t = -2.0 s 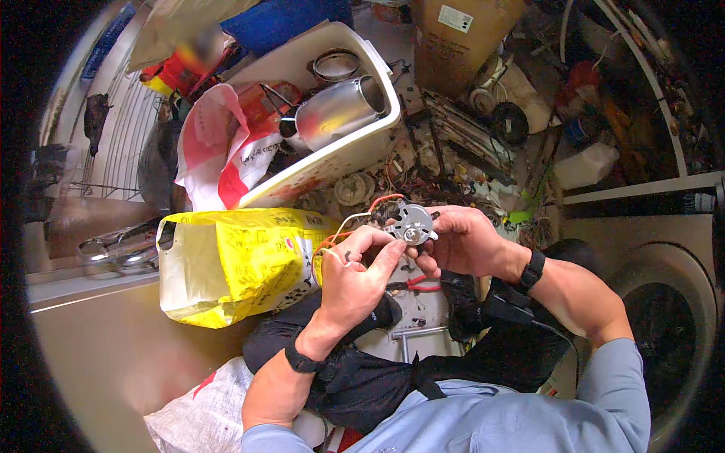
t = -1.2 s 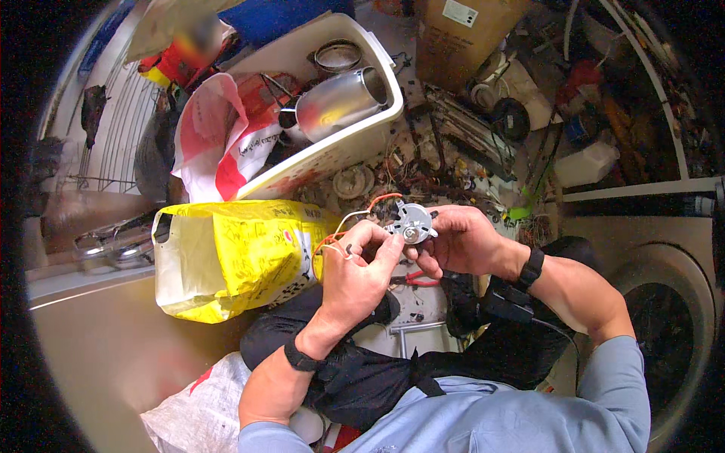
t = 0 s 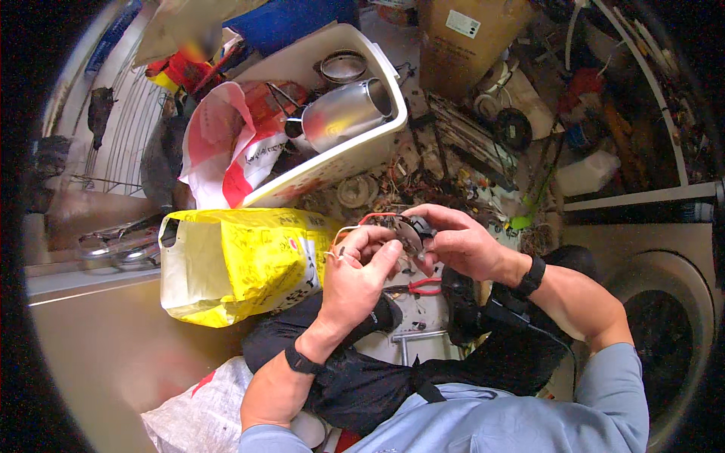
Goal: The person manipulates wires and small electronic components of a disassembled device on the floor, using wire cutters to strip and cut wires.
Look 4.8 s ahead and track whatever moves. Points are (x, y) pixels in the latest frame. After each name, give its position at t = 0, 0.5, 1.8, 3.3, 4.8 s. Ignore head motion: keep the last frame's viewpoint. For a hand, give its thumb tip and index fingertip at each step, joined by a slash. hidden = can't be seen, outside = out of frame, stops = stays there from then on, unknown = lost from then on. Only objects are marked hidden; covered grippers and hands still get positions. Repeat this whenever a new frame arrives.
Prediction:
round black and silver kettle thermostat: (408, 234) (393, 237) (406, 261) (435, 307) (409, 289)
bunch of red and white wires: (356, 224) (359, 203) (400, 202) (424, 246) (425, 189)
left hand: (397, 245)/(397, 237) (409, 248)/(401, 211) (429, 275)/(425, 259) (452, 322)/(451, 313) (431, 299)/(430, 282)
right hand: (430, 244)/(402, 223) (408, 268)/(407, 226) (440, 217)/(426, 214) (436, 256)/(421, 265) (450, 198)/(451, 203)

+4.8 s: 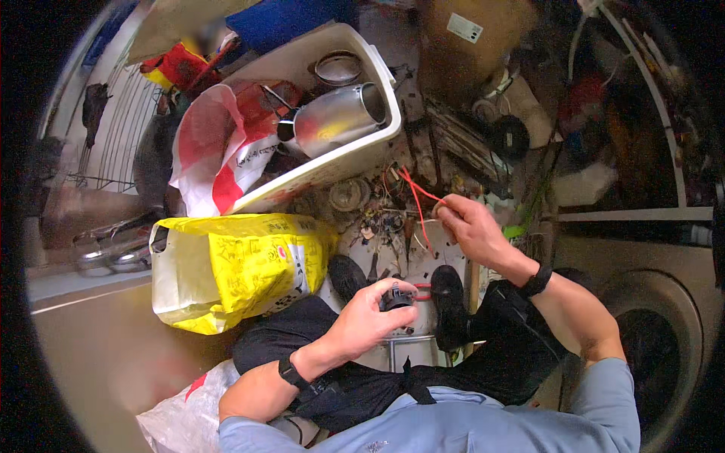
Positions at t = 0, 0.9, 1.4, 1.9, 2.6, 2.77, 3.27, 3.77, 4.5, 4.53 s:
round black and silver kettle thermostat: (397, 301) (387, 273) (397, 277) (400, 279) (399, 273) (404, 272) stops
bunch of red and white wires: (417, 198) (391, 186) stops
left hand: (418, 313)/(418, 295) (371, 267)/(400, 256) (389, 271)/(408, 262) (393, 276)/(409, 262) (401, 273)/(409, 258) (405, 278)/(412, 258) (410, 295)/(412, 260) (408, 283)/(411, 258) (411, 283)/(418, 256) (411, 283)/(418, 256)
right hand: (442, 209)/(442, 214) (416, 226)/(412, 206) (417, 276)/(409, 263) (422, 271)/(411, 265) (423, 268)/(421, 269) (424, 264)/(423, 268) (427, 266)/(427, 272) (429, 268)/(427, 268) stops

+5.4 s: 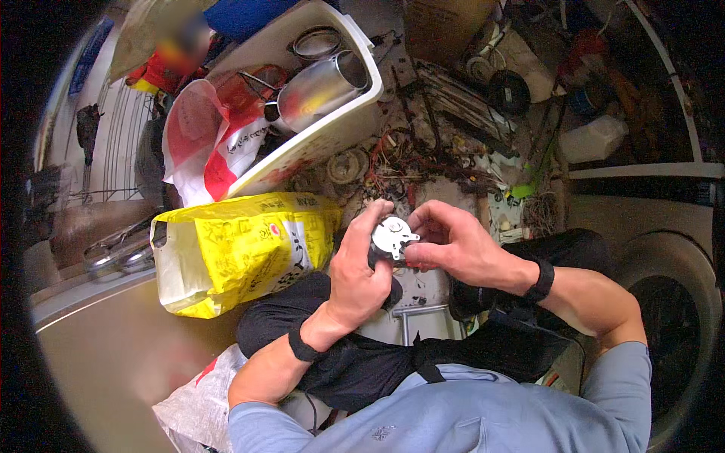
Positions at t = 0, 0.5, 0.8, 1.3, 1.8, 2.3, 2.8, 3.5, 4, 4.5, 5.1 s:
round black and silver kettle thermostat: (392, 238) (394, 237) (394, 241) (397, 254) (390, 251) (478, 92) (451, 186) (445, 180) (440, 175) (435, 172) (438, 183)
left hand: (382, 252)/(382, 205) (387, 254)/(382, 200) (387, 257)/(384, 201) (388, 266)/(397, 213) (400, 263)/(389, 239) (358, 188)/(335, 150) (363, 147)/(352, 126) (320, 175)/(310, 146) (321, 190)/(312, 162) (345, 186)/(340, 161) (438, 210)/(438, 162)
right hand: (408, 252)/(409, 233) (413, 251)/(412, 230) (413, 243)/(411, 236) (407, 238)/(418, 246) (407, 252)/(407, 243) (499, 91)/(488, 84) (450, 180)/(454, 182) (451, 185)/(449, 176) (444, 181)/(445, 168) (433, 179)/(434, 161) (443, 212)/(454, 161)

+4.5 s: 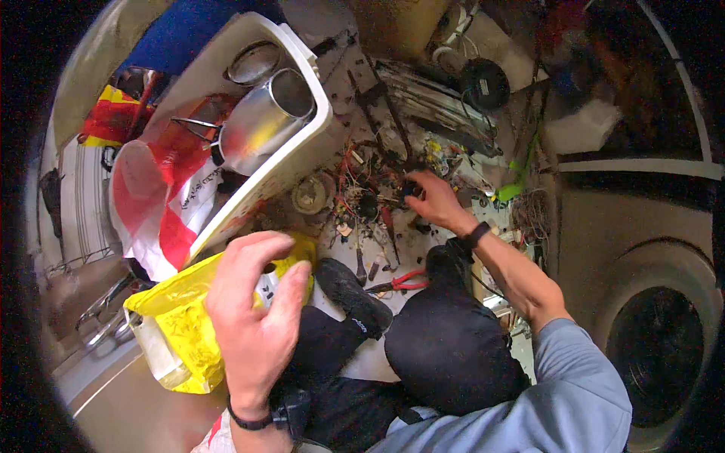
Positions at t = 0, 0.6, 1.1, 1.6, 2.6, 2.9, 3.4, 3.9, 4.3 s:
round black and silver kettle thermostat: (411, 190) (405, 273) (434, 301) (402, 304) (378, 302) (291, 306) (221, 289) (222, 299) (224, 291)
left hand: (295, 272)/(281, 246) (404, 321)/(404, 238) (433, 329)/(428, 249) (386, 278)/(410, 256) (370, 252)/(400, 281) (241, 257)/(315, 283) (179, 277)/(222, 253) (168, 283)/(226, 258) (170, 271)/(232, 251)
right hand: (410, 200)/(408, 177) (415, 304)/(424, 236) (459, 288)/(457, 250) (440, 298)/(437, 278) (430, 258)/(417, 246) (467, 204)/(470, 200) (437, 249)/(437, 241) (417, 277)/(414, 272) (411, 271)/(414, 265)

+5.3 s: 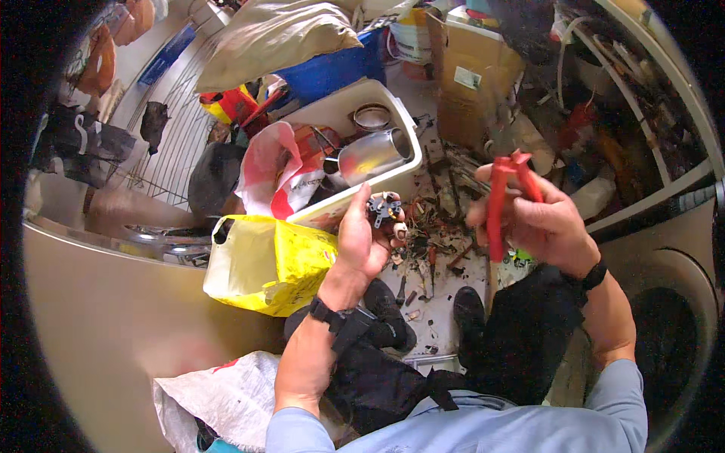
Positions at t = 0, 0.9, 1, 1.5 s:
round black and silver kettle thermostat: (384, 210) (365, 227) (368, 228) (379, 230)
red-handled pliers: (509, 181) (416, 241) (418, 243) (423, 244)
left hand: (362, 186)/(393, 196) (353, 205)/(379, 205) (355, 205)/(381, 206) (365, 207)/(388, 212)
right hand: (521, 200)/(483, 170) (435, 272)/(429, 266) (436, 273)/(432, 266) (438, 273)/(437, 260)

